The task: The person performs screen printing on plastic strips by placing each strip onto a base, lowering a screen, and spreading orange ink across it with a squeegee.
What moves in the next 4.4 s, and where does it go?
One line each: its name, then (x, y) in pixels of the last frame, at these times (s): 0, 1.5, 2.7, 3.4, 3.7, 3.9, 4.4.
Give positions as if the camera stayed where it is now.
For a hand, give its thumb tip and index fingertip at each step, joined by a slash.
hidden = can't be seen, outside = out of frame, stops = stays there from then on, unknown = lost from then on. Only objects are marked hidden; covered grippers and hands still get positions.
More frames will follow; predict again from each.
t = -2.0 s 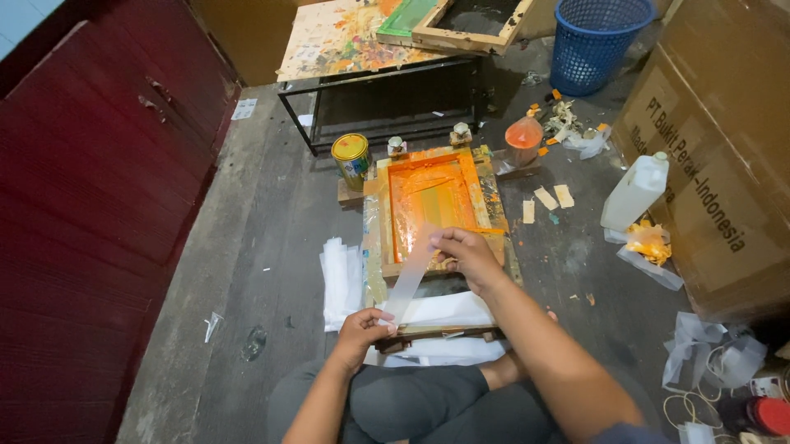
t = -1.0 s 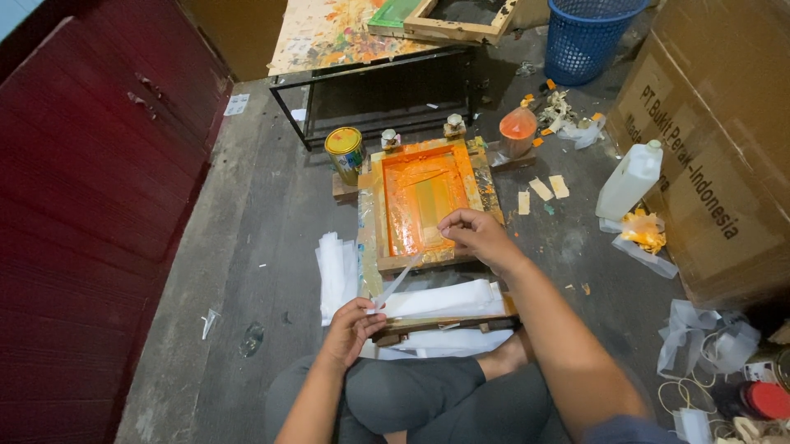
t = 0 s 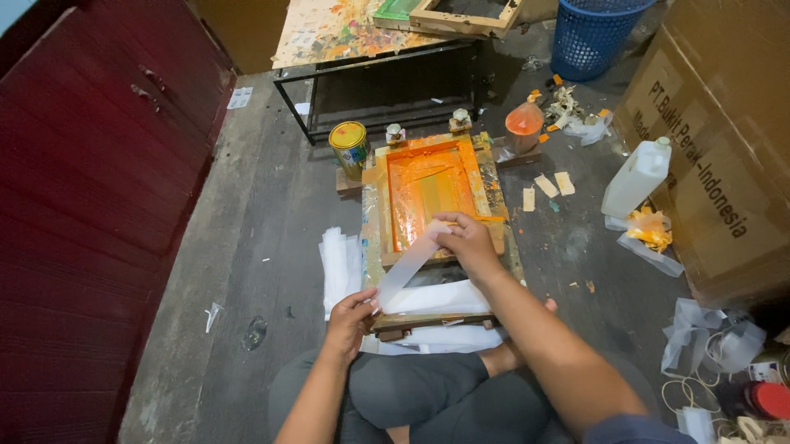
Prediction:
translucent plastic strip: (409, 265) (407, 259) (341, 265) (324, 263) stops
left hand: (379, 302)/(375, 289) (380, 302)/(373, 288) (329, 305)/(330, 295) (333, 307)/(336, 293) (333, 309)/(336, 295) (333, 307)/(331, 293) (331, 296)/(320, 287)
right hand: (437, 240)/(436, 217) (417, 263)/(421, 249) (356, 229)/(353, 221) (324, 237)/(325, 235) (329, 249)/(327, 232) (323, 257)/(317, 234) (431, 250)/(435, 221)

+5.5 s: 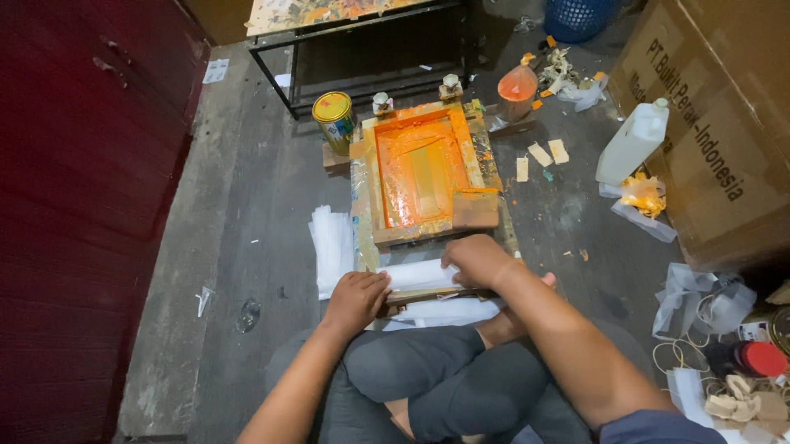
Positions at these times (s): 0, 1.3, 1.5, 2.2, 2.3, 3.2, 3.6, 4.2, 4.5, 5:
translucent plastic strip: (417, 274) (402, 255) (399, 252) (415, 241) (420, 236) (441, 258) (441, 255) (453, 258) (449, 257) (437, 244)
left hand: (388, 291)/(389, 283) (367, 251)/(365, 247) (372, 248)/(371, 243) (411, 251)/(403, 239) (419, 258)/(412, 245) (432, 301)/(426, 289) (434, 299)/(431, 301) (446, 303)/(435, 301) (438, 300)/(427, 289) (432, 291)/(423, 280)
right hand: (455, 279)/(447, 268) (435, 258)/(433, 255) (425, 265)/(423, 260) (428, 253)/(425, 248) (432, 249)/(431, 243) (453, 219)/(454, 215) (455, 211)/(455, 206) (469, 201)/(454, 189) (465, 204)/(460, 198) (450, 228)/(445, 214)

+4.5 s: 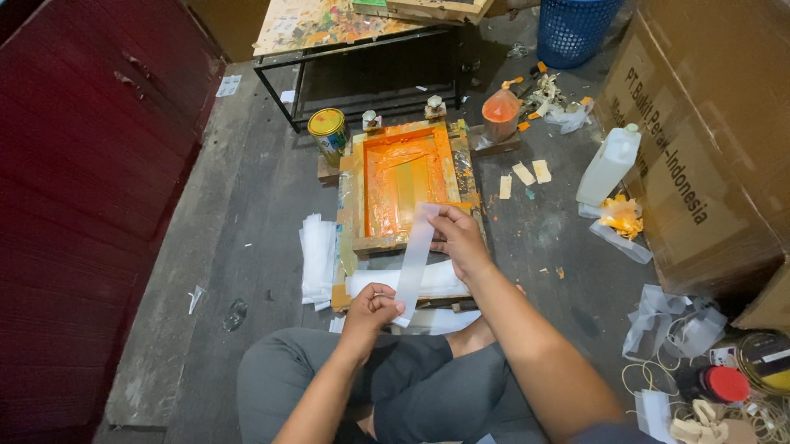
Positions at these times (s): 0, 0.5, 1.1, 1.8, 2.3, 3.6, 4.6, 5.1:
translucent plastic strip: (413, 264) (403, 251) (392, 242) (402, 248) (415, 265) (418, 271) (400, 257) (398, 256)
left hand: (402, 305)/(393, 294) (395, 296)/(389, 285) (389, 274)/(382, 263) (397, 293)/(392, 282) (405, 307)/(401, 297) (404, 310)/(401, 302) (391, 298)/(386, 286) (386, 300)/(382, 288)
right hand: (428, 215)/(425, 209) (414, 237)/(412, 223) (397, 278)/(393, 263) (413, 257)/(410, 241) (426, 230)/(427, 225) (433, 214)/(426, 208) (407, 257)/(402, 244) (406, 260)/(401, 249)

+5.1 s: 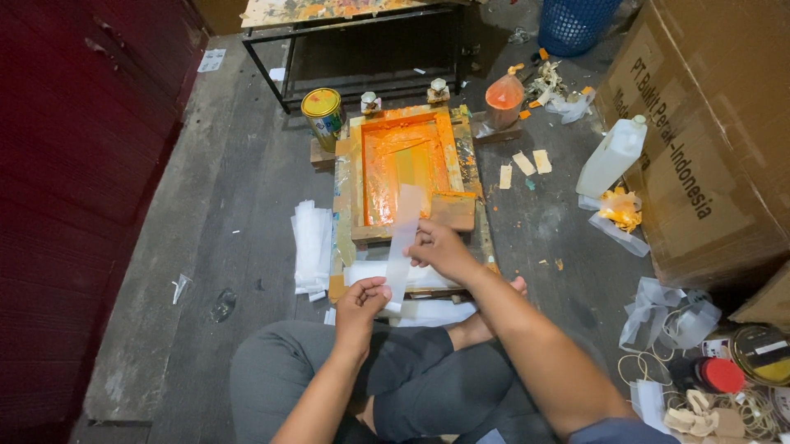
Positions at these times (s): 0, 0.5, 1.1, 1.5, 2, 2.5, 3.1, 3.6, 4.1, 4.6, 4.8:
translucent plastic strip: (401, 248) (388, 265) (326, 263) (305, 258) (309, 241) (381, 191) (379, 179) stops
wooden screen frame with orange ink: (406, 170) (406, 170) (400, 174) (394, 168) (381, 128) stops
wooden squeegee: (453, 211) (453, 211) (442, 212) (435, 198) (426, 126) (435, 119) stops
left hand: (389, 293)/(383, 281) (382, 302)/(380, 288) (332, 292)/(333, 276) (317, 284)/(317, 271) (322, 279)/(319, 264) (390, 228)/(384, 215) (412, 253)/(410, 238) (416, 249)/(409, 231) stops
right hand: (411, 252)/(405, 240) (413, 239)/(411, 225) (431, 238)/(433, 201) (432, 228)/(426, 203) (425, 154)/(417, 124) (426, 150)/(421, 117) stops

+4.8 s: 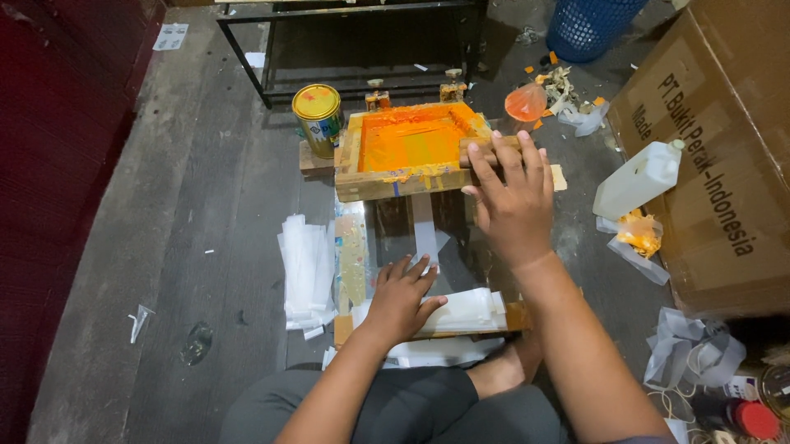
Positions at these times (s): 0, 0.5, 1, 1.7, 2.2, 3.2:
translucent plastic strip: (425, 226) (423, 226) (421, 227) (392, 256) stops
wooden screen frame with orange ink: (413, 146) (414, 146) (412, 149) (412, 156) (412, 167) (410, 190)
wooden squeegee: (489, 152) (488, 153) (487, 156) (484, 168) (482, 194) (475, 234)
left hand: (446, 298)/(435, 271) (445, 299)/(436, 271) (444, 301)/(436, 271) (333, 248)/(326, 211) (306, 239)/(334, 210) (393, 265)/(358, 239)
right hand: (469, 184)/(468, 146) (468, 185)/(469, 148) (466, 189)/(469, 153) (467, 202)/(471, 163) (470, 222)/(467, 185) (465, 263)/(451, 224)

